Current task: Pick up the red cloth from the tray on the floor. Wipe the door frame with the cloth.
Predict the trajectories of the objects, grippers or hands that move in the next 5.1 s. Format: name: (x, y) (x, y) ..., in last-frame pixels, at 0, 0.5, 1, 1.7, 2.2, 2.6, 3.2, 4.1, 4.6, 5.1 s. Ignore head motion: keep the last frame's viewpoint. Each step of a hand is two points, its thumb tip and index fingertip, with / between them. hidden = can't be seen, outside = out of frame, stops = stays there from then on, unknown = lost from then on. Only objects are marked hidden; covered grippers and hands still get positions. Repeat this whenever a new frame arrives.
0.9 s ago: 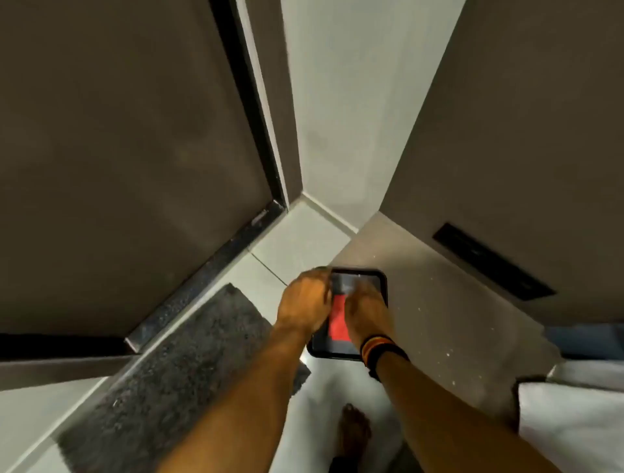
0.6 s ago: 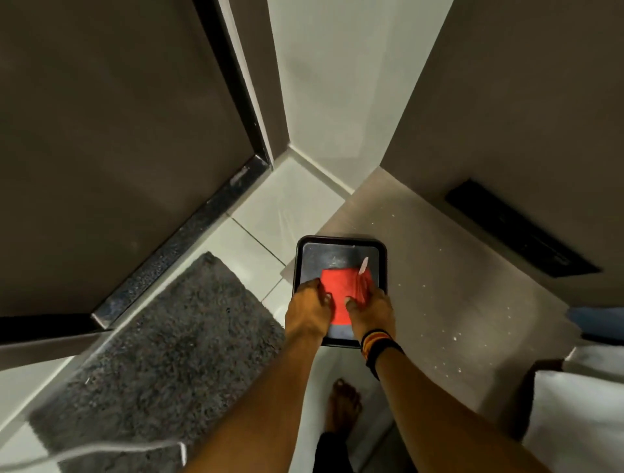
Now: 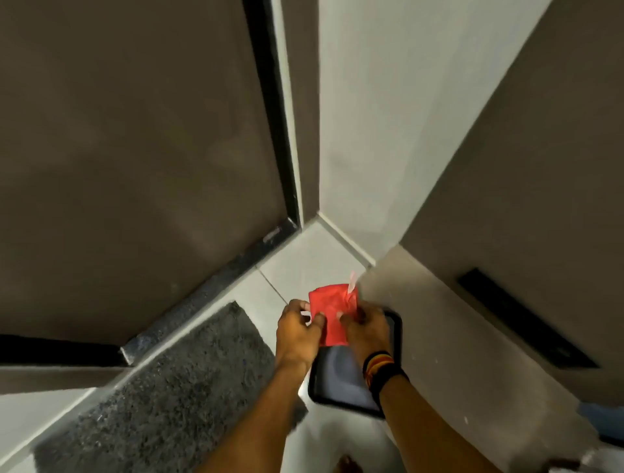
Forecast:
right hand: (342, 317)/(341, 310) outside unknown

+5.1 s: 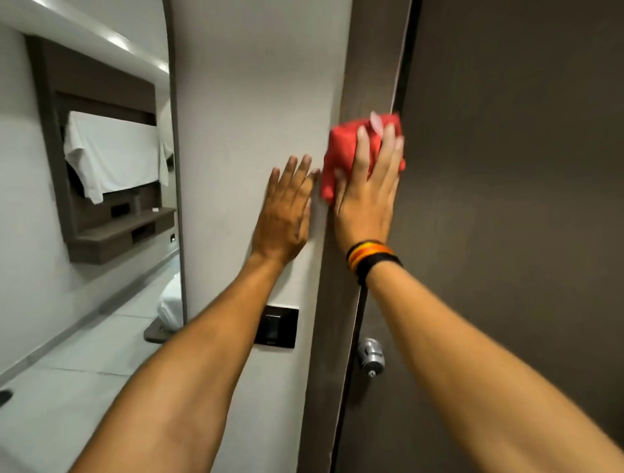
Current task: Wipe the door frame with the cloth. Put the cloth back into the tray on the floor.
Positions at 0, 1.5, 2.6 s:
red cloth: (359, 154) (470, 320) outside
left hand: (303, 202)/(309, 170) (438, 310)/(441, 316) outside
right hand: (341, 169)/(364, 136) (450, 334)/(509, 280) outside

